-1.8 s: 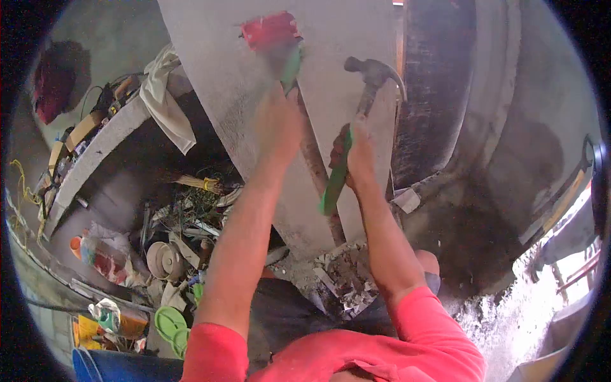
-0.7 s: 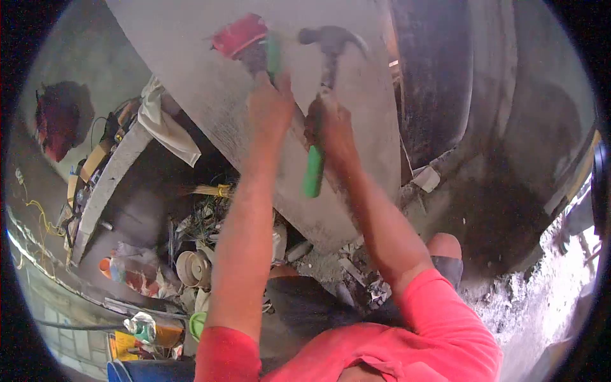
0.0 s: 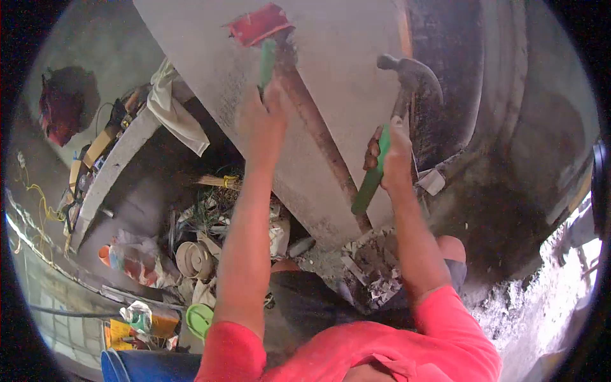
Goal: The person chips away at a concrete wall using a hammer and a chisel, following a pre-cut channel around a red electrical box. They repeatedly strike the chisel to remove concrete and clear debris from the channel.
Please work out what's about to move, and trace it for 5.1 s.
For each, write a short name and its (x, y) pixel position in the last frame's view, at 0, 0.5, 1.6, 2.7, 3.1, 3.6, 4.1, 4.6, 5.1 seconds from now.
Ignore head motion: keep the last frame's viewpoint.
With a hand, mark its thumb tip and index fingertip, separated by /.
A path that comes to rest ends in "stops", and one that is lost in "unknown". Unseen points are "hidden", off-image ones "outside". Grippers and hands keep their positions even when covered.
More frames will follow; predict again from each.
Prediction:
claw hammer with green handle: (395, 122) (408, 130) (423, 158) (386, 111) (333, 97) (369, 119) (401, 138) (412, 159) (438, 185)
chisel with green handle: (264, 76) (278, 72) (278, 71) (295, 61) (291, 62) (290, 72) (279, 84) (267, 44) (258, 35)
left hand: (275, 82)/(260, 86) (285, 76)/(270, 81) (288, 78)/(274, 88) (306, 66)/(286, 72) (303, 73)/(282, 73) (304, 82)/(285, 90) (292, 88)/(277, 92) (268, 52)/(257, 39) (281, 39)/(275, 17)
right hand: (396, 117)/(378, 136) (415, 119)/(392, 137) (427, 151)/(409, 166) (385, 107)/(364, 124) (330, 95)/(317, 115) (370, 115)/(356, 137) (400, 133)/(385, 155) (407, 155)/(401, 171) (437, 179)/(429, 192)

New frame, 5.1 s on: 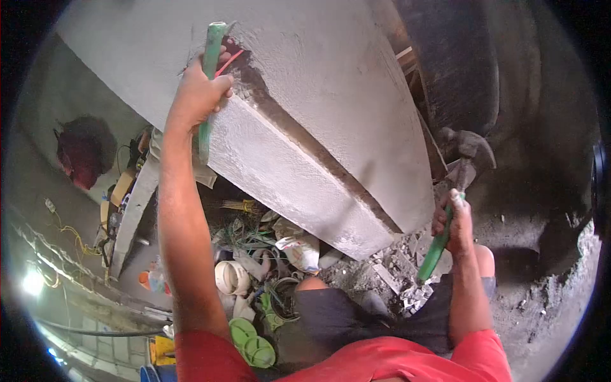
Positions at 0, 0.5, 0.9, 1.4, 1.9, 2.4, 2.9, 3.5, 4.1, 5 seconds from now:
claw hammer with green handle: (456, 193) (456, 191) (448, 200) (451, 196) (394, 150) (331, 125) (315, 106) (323, 70) outside outside
chisel with green handle: (208, 76) (202, 85) (216, 91) (253, 98) (239, 91) (245, 89) (249, 86) (185, 75) (189, 56) (186, 57)
left hand: (231, 73)/(222, 49) (232, 74)/(228, 49) (241, 93)/(220, 80) (262, 104)/(250, 91) (244, 95)/(242, 90) (252, 91)/(248, 88) (265, 85)/(256, 88) (182, 86)/(189, 87) (186, 61)/(189, 70) (179, 65)/(181, 70)
right hand: (454, 187)/(447, 202) (460, 185)/(446, 196) (443, 194)/(439, 209) (445, 193)/(439, 206) (371, 166)/(377, 157) (302, 138)/(315, 133) (293, 120)/(311, 118) (300, 83)/(332, 95) (141, 35)/outside (197, 15)/outside

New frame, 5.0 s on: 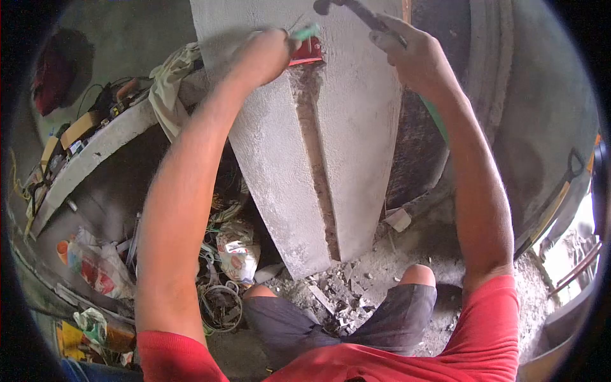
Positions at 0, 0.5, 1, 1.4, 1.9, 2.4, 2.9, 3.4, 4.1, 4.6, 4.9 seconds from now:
claw hammer with green handle: (387, 32) (371, 14) (385, 45) (423, 183) (416, 245) (415, 93) outside (405, 23) (404, 178) (370, 176) (312, 147)
chisel with green handle: (300, 35) (297, 34) (263, 26) (284, 111) (276, 41) (277, 36) (276, 36) (256, 37) (308, 112) (308, 102) (307, 102)
left hand: (295, 37)/(279, 40) (291, 35)/(275, 48) (264, 36)/(256, 43) (295, 125)/(280, 115) (271, 49)/(257, 33) (259, 47)/(258, 44) (256, 43)/(255, 43) (244, 52)/(239, 44) (298, 131)/(301, 108) (296, 119)/(294, 104) (294, 120)/(292, 108)
right hand: (377, 34)/(378, 20) (359, 18)/(353, 0) (377, 45)/(380, 34) (414, 180)/(412, 177) (415, 226)/(414, 226) (415, 96)/(411, 74) (338, 2)/outside (388, 19)/(391, 12) (399, 173)/(394, 180) (364, 168)/(353, 178) (308, 143)/(302, 152)

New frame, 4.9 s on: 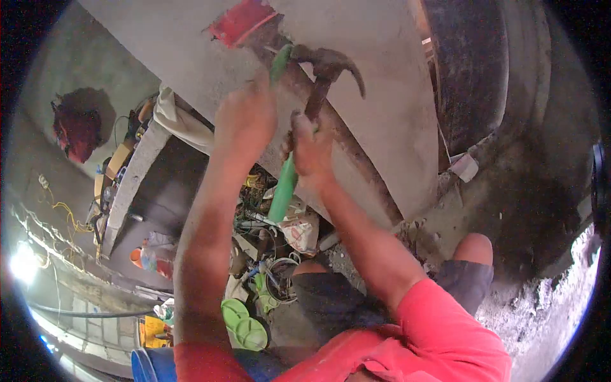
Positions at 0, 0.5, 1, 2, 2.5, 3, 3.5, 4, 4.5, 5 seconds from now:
claw hammer with green handle: (309, 115) (342, 123) (341, 125) (322, 114) (361, 114) (379, 118) (390, 129) (339, 103) (356, 100) (361, 127)
chisel with green handle: (277, 69) (277, 64) (281, 61) (274, 66) (280, 64) (264, 78) (244, 86) (244, 89) (255, 83) (267, 78)
left hand: (269, 95)/(262, 82) (268, 91)/(262, 80) (277, 90)/(268, 76) (276, 88)/(267, 68) (278, 79)/(263, 67) (266, 96)/(255, 87) (247, 106)/(236, 97) (252, 107)/(246, 96) (254, 97)/(245, 86) (269, 92)/(258, 77)
right hand: (299, 113)/(302, 123) (319, 111)/(312, 127) (324, 116)/(322, 123) (303, 111)/(306, 121) (345, 106)/(343, 125) (355, 123)/(360, 124) (360, 131)/(366, 128) (327, 114)/(338, 105) (335, 110)/(350, 98) (359, 121)/(342, 140)

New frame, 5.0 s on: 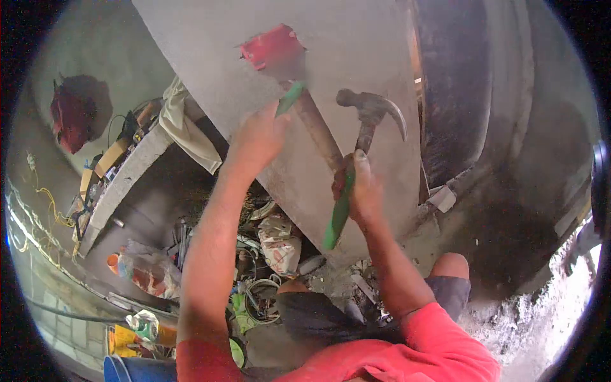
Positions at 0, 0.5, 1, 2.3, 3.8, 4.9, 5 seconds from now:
claw hammer with green handle: (361, 155) (339, 154) (359, 153) (344, 145) (379, 140) (327, 134) (335, 146)
chisel with green handle: (285, 103) (300, 98) (290, 100) (282, 105) (297, 109) (290, 98) (292, 97)
left hand: (286, 116)/(276, 101) (297, 118)/(285, 107) (292, 111)/(279, 105) (297, 102)/(287, 106) (302, 121)/(287, 119) (296, 107)/(280, 106) (298, 108)/(281, 106)
right hand: (360, 149)/(343, 164) (338, 140)/(315, 153) (361, 141)/(339, 160) (345, 131)/(329, 152) (370, 133)/(364, 151) (330, 124)/(314, 147) (329, 132)/(311, 150)

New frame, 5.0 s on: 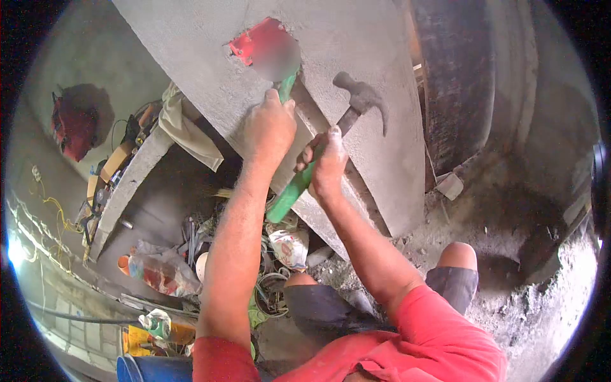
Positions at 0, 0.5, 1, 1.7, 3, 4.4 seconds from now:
claw hammer with green handle: (332, 137) (343, 141) (336, 116) (336, 123) (314, 115) (333, 142)
chisel with green handle: (284, 90) (293, 89) (288, 84) (288, 86) (258, 101) (258, 109)
left hand: (292, 101)/(275, 100) (300, 101)/(282, 103) (298, 91)/(282, 93) (294, 101)/(278, 100) (266, 97)/(254, 95) (260, 88)/(270, 103)
right hand: (325, 123)/(308, 142) (344, 131)/(329, 152) (330, 105)/(324, 124) (333, 110)/(326, 134) (310, 117)/(319, 123) (318, 146)/(326, 131)

